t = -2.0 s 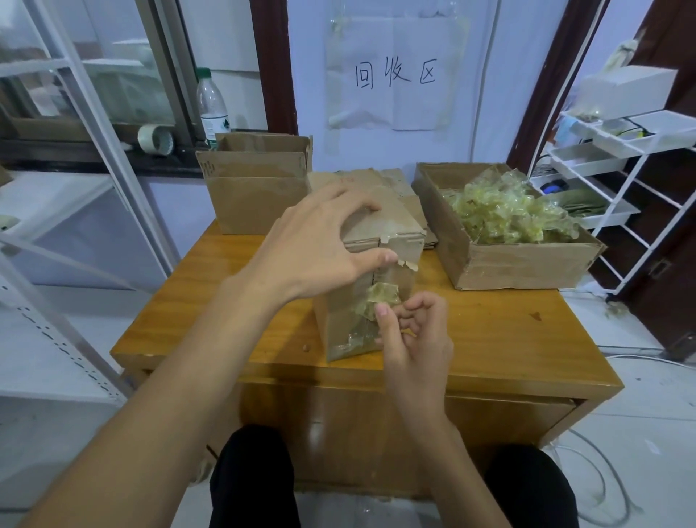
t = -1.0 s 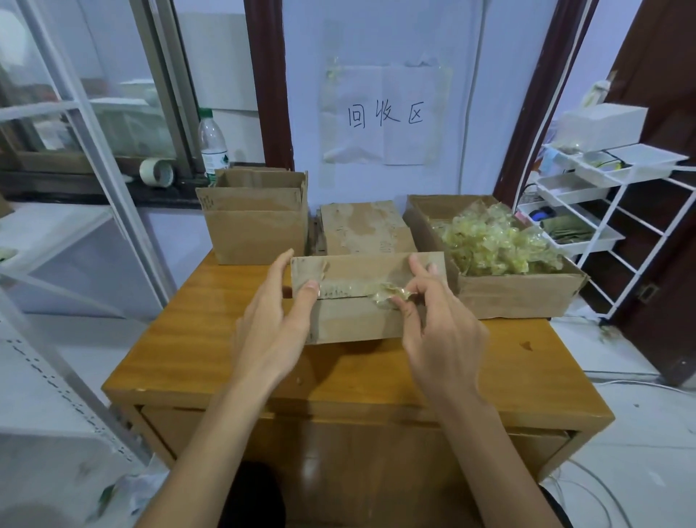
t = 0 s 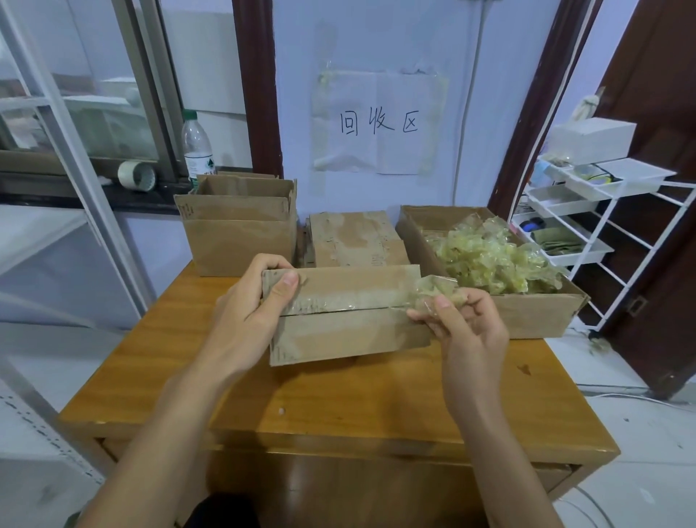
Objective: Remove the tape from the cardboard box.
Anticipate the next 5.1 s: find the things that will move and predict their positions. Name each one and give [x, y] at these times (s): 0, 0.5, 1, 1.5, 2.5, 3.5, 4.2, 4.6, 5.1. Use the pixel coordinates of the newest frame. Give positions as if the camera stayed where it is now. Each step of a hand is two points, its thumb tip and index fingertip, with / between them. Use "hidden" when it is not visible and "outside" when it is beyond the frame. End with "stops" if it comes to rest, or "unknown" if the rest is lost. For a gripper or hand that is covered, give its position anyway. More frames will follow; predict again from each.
crumpled piece of clear yellowish tape: [435, 292] [400, 320] [404, 328] [426, 311] [426, 332] [430, 338] [428, 335] [439, 338] [431, 338]
right hand: [438, 298]/[442, 303] [413, 318]/[407, 309] [385, 325]/[399, 312] [432, 311]/[429, 305] [408, 328]/[429, 328] [402, 331]/[427, 343] [419, 327]/[415, 321] [427, 332]/[417, 326] [402, 328]/[418, 336]

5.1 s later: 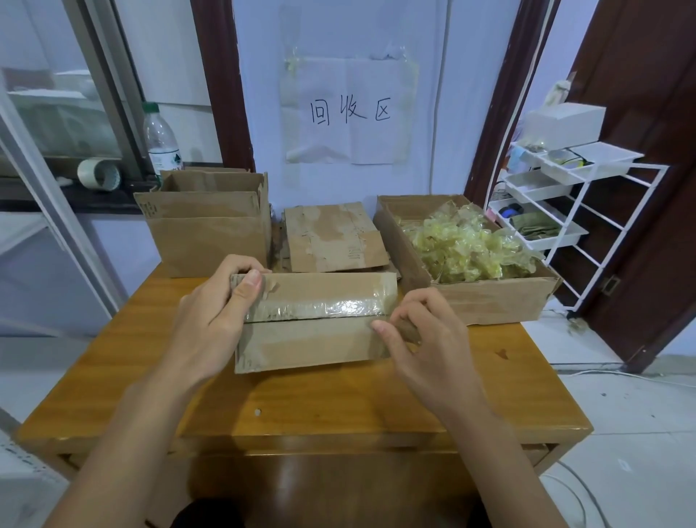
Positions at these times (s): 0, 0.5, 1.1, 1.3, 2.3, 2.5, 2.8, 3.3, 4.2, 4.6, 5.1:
taped brown cardboard box: [315, 320] [317, 323] [316, 327] [316, 328] [315, 327] [311, 337] [313, 343] [312, 337] [306, 342] [306, 341] [303, 336]
crumpled piece of clear yellowish tape: [405, 329] hidden hidden hidden [393, 385] [389, 391] [387, 399] [382, 395] [373, 406] [368, 408] [373, 419]
left hand: [250, 270]/[263, 275] [252, 273]/[267, 276] [247, 277]/[266, 278] [249, 280]/[266, 279] [280, 290]/[298, 282] [354, 307]/[325, 290] [350, 321]/[319, 301] [340, 311]/[318, 296] [337, 325]/[316, 305] [338, 324]/[314, 307] [346, 345]/[316, 332]
right hand: [375, 320]/[392, 328] [392, 301]/[392, 322] [405, 306]/[396, 329] [396, 310]/[397, 335] [392, 301]/[403, 325] [388, 304]/[398, 330] [398, 317]/[399, 341] [363, 334]/[390, 348] [387, 312]/[395, 341] [367, 317]/[404, 331] [416, 377]/[405, 362]

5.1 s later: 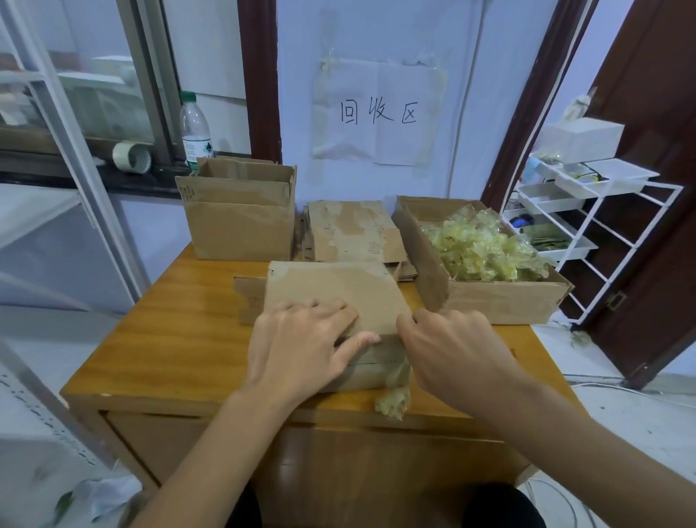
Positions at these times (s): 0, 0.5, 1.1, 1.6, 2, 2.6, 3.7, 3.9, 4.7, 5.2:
crumpled piece of clear yellowish tape: [394, 397] [391, 398] [393, 399] [395, 399] [395, 399] [392, 398] [395, 395] [396, 398] [408, 391] [416, 392]
left hand: [374, 328]/[343, 315] [370, 334]/[339, 314] [369, 335]/[338, 315] [366, 338]/[338, 316] [369, 336]/[340, 316] [370, 336]/[340, 316] [368, 340]/[338, 319] [368, 340]/[338, 319] [371, 341]/[339, 319] [365, 327]/[342, 306]
right hand: [434, 363]/[427, 346] [402, 342]/[430, 361] [417, 337]/[425, 359] [421, 343]/[420, 354] [393, 324]/[412, 328] [399, 316]/[415, 324] [420, 326]/[424, 356] [430, 335]/[423, 360] [441, 378]/[437, 369] [405, 353]/[412, 367]

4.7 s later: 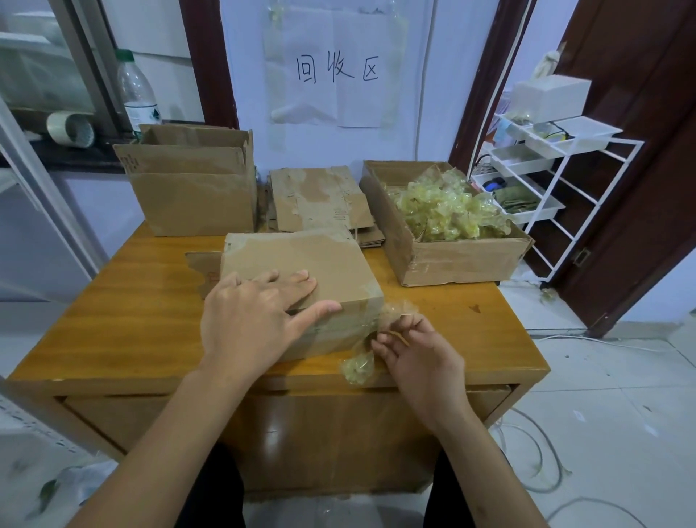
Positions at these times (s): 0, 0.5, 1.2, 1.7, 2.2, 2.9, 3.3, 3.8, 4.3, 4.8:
taped brown cardboard box: [299, 288] [296, 289] [327, 265] [310, 265] [308, 265] [308, 263] [311, 261] [316, 262] [315, 261] [323, 258]
crumpled piece of clear yellowish tape: [370, 351] [378, 350] [354, 323] [320, 308] [339, 285] [371, 236] [387, 243] [400, 287] [411, 293] [377, 300]
left hand: [330, 304]/[300, 286] [323, 290]/[301, 272] [351, 272]/[323, 185] [319, 271]/[300, 219] [318, 273]/[297, 215] [319, 274]/[300, 214] [318, 274]/[296, 213] [320, 274]/[298, 213] [312, 273]/[292, 214] [313, 276]/[314, 215]
right hand: [399, 335]/[398, 327] [367, 315]/[373, 327] [342, 247]/[348, 250] [315, 246]/[330, 245] [338, 241]/[354, 231] [332, 271]/[360, 237] [372, 252]/[373, 258] [400, 260]/[383, 256] [410, 267]/[385, 255] [374, 277]/[359, 282]

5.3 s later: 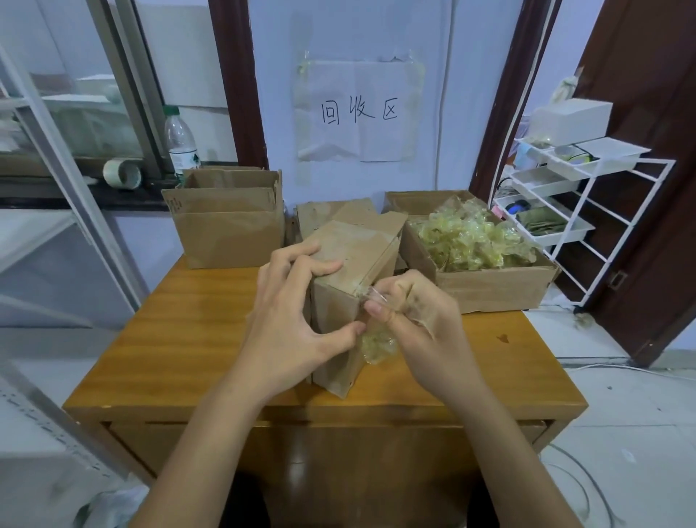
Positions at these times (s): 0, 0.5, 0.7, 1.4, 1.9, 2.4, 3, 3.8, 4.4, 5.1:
taped brown cardboard box: [348, 296] [345, 297] [346, 297] [345, 297] [345, 297] [339, 292] [325, 277] stops
crumpled piece of clear yellowish tape: [383, 329] [379, 325] [381, 337] [380, 326] [381, 298] [408, 314] [402, 320] [376, 300] [380, 294] [376, 299]
left hand: [368, 329]/[345, 266] [364, 327]/[340, 266] [363, 327]/[340, 266] [366, 328]/[341, 266] [365, 331]/[341, 269] [357, 320]/[334, 257] [392, 305]/[390, 269] [360, 301]/[372, 300] [383, 308]/[374, 294] [357, 297]/[370, 272]
right hand: [368, 301]/[382, 307] [384, 302]/[368, 290] [400, 328]/[369, 295] [371, 305]/[371, 284] [394, 278]/[386, 284] [418, 277]/[407, 262] [411, 295]/[405, 263] [387, 284]/[378, 288] [409, 271]/[379, 285] [386, 295]/[375, 292]

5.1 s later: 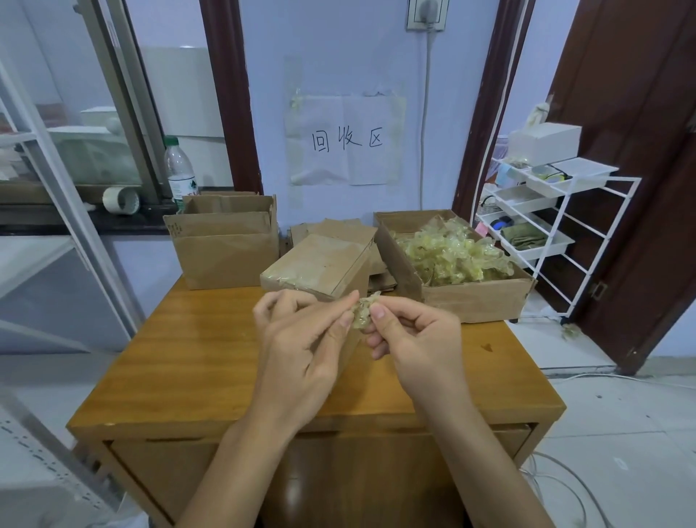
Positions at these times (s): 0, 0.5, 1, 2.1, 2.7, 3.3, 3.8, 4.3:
crumpled piece of clear yellowish tape: [364, 311] [357, 313] [363, 333] [357, 314] [414, 294] [452, 263] hidden hidden
left hand: [348, 310]/[359, 287] [346, 315]/[356, 308] [370, 345]/[365, 336] [348, 319]/[353, 307] [396, 295]/[417, 293] [428, 265]/[440, 253] [422, 244]/[433, 242] [269, 297]/[255, 268]
right hand: [374, 307]/[363, 305] [375, 311]/[362, 288] [375, 318]/[358, 322] [364, 322]/[361, 311] [436, 304]/[425, 289] [462, 258]/[462, 255] [447, 262]/[439, 253] [320, 284]/[315, 254]

